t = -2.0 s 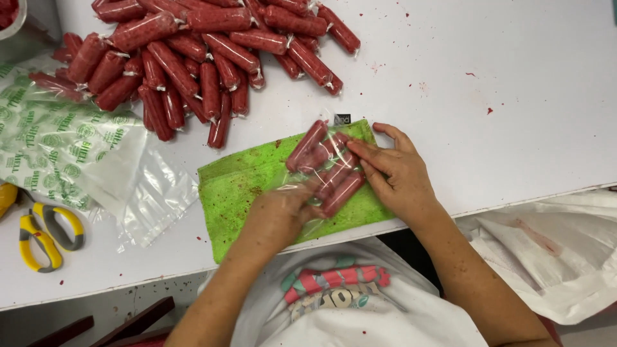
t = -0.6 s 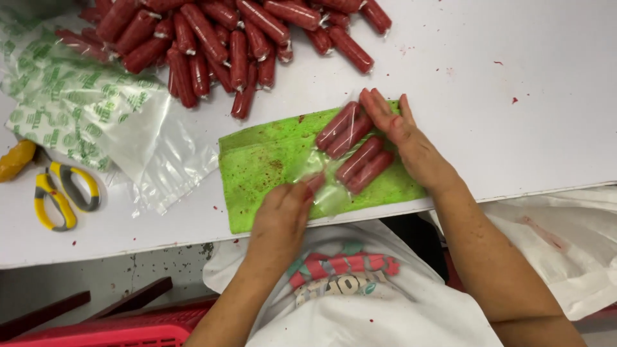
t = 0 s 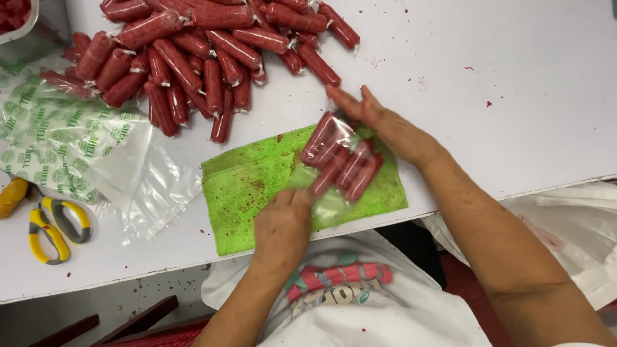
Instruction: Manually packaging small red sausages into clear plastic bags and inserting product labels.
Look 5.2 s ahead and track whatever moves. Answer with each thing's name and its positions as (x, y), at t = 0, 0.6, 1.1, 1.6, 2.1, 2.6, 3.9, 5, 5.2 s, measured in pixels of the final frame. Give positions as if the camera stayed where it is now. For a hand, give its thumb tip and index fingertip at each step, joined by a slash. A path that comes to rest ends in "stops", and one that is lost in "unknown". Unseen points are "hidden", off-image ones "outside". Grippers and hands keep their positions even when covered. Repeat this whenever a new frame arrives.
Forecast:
clear bag of sausages: (337, 166) (344, 145) (313, 157) (325, 169) (325, 158) (332, 179) (326, 173) (333, 170) (333, 170)
small red sausage: (330, 172) (350, 139) hidden hidden hidden hidden hidden hidden hidden
left hand: (308, 204)/(308, 202) (313, 182)/(298, 165) (305, 226)/(299, 229) (350, 197)/(335, 184) (342, 186)/(334, 176) (318, 201)/(314, 188) (295, 214)/(269, 167) unknown
right hand: (365, 100)/(328, 92) (320, 214)/(292, 180) (300, 184)/(287, 180) (357, 220)/(354, 222) (355, 217)/(353, 220) (348, 200)/(339, 187) (323, 215)/(320, 145) outside outside

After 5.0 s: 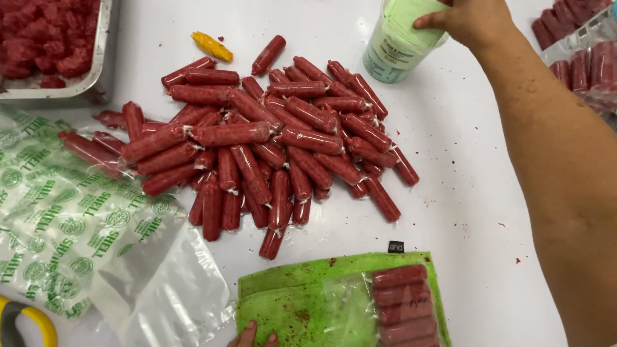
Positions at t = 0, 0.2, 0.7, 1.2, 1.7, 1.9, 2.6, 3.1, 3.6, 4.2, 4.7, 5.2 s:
clear bag of sausages: (386, 308) (386, 308) (386, 308) (388, 314) (382, 300) (383, 300) (379, 318) outside outside (505, 203) (537, 153) (548, 160)
pale green product label: hidden (423, 18) outside outside (415, 344) (421, 341) outside hidden hidden outside outside outside
right hand: (415, 26)/(436, 6) (430, 18)/(434, 6) (441, 185)/(470, 183) outside outside/(424, 289) outside/(417, 291) (367, 301)/(360, 292) outside outside/(498, 300) (559, 217)/outside (538, 168)/(557, 139) unknown

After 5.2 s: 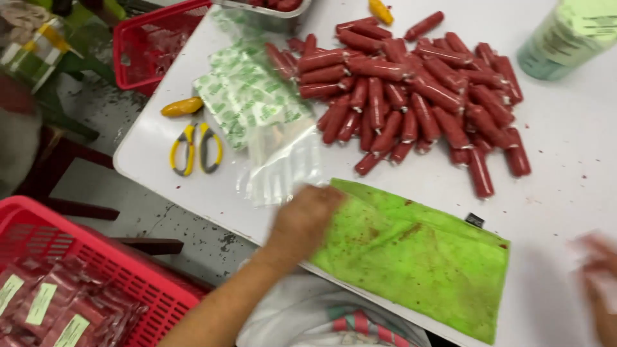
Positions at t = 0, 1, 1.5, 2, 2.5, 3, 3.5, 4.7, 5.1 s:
clear plastic bag: (284, 173) (465, 253) (460, 258) (465, 249) (467, 248) (464, 252) (472, 255) (513, 291) (500, 274)
handful of red sausages: hidden hidden (389, 77) (375, 214) (385, 216) (392, 218) (396, 216) (416, 285) (409, 258)
left hand: (338, 207)/(348, 195) (447, 266)/(412, 249) (391, 95)/(396, 95) (388, 120)/(388, 97) (400, 216)/(403, 188) (399, 234)/(406, 213) (399, 233)/(415, 221) (428, 310)/(431, 267) (444, 286)/(433, 247)

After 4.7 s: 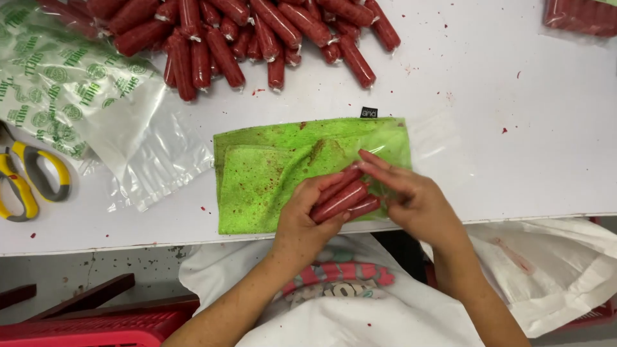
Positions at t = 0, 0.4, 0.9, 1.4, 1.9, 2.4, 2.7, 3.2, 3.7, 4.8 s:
clear plastic bag: (415, 159) (397, 149) (369, 160) (351, 170) (340, 152) (335, 160) (332, 167) (333, 166) (334, 160) (374, 147)
handful of red sausages: (344, 197) (329, 175) (364, 160) (361, 166) (350, 149) (343, 155) (345, 159) (346, 157) (347, 152) (382, 133)
small red sausage: hidden hidden hidden hidden hidden (179, 66) (179, 66) (172, 19) (275, 215) (400, 131)
left hand: (354, 215)/(342, 174) (360, 186)/(339, 154) (342, 204)/(330, 147) (358, 203)/(356, 152) (356, 165)/(350, 137) (330, 203)/(335, 170) (244, 77)/(222, 57) (210, 21)/outside (273, 229)/(266, 209) (335, 184)/(310, 167)
right hand: (386, 208)/(359, 165) (361, 197)/(336, 157) (342, 218)/(312, 173) (405, 160)/(415, 139) (387, 154)/(391, 132) (366, 158)/(362, 138) (368, 155)/(364, 123) (370, 156)/(366, 121) (374, 153)/(371, 119) (393, 176)/(413, 101)

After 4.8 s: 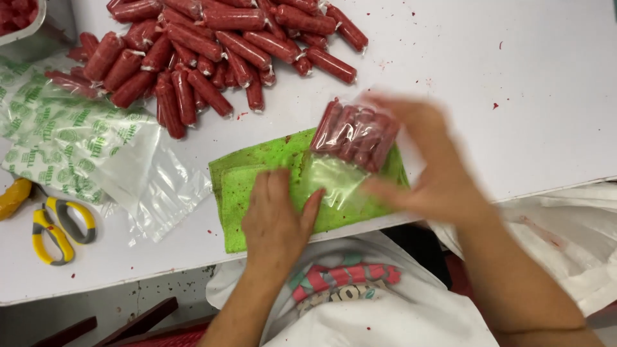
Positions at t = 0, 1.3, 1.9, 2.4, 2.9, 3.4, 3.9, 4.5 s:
clear plastic bag: (349, 149) (349, 167) (338, 170) (351, 170) (351, 170) (351, 170) (351, 170) (351, 163)
pale green product label: hidden hidden hidden hidden outside outside (355, 231) (310, 215)
handful of red sausages: (354, 135) (350, 154) (358, 162) (364, 166) (364, 166) (364, 166) (364, 166) (365, 155)
left hand: (321, 190)/(296, 178) (336, 191)/(339, 178) (311, 212)/(267, 164) (278, 218)/(263, 185) (261, 212)/(255, 200) (217, 206)/(205, 187) (341, 234)/(339, 223) (294, 213)/(291, 204)
right hand: (361, 177)/(363, 104) (358, 197)/(345, 191) (339, 198)/(335, 143) outside outside outside (351, 228)/(348, 231) (340, 179)/(337, 165)

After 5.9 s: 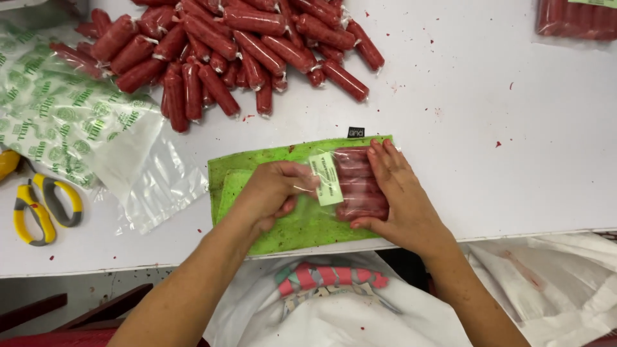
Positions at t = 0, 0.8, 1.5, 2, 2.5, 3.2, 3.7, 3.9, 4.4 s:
clear plastic bag: (352, 183) (350, 188) (348, 180) (346, 197) (358, 189) (599, 8) (577, 6) hidden hidden
pale green product label: (326, 178) (361, 183) hidden hidden hidden outside outside hidden hidden
handful of red sausages: (361, 183) (364, 188) (348, 181) (345, 204) (357, 196) (598, 10) (577, 6) hidden hidden
left hand: (315, 185)/(318, 182) (312, 229)/(303, 219) (321, 210)/(314, 175) (310, 209)/(301, 173) (342, 219)/(353, 196) (309, 208)/(312, 184) (309, 204)/(315, 185) (313, 211)/(330, 190) (153, 195)/(146, 192)
right hand: (349, 224)/(370, 146) (329, 142)/(323, 131) (387, 179)/(389, 173) (382, 203)/(395, 177) (353, 219)/(382, 149) outside (536, 24)/outside outside (262, 186)/(242, 168)

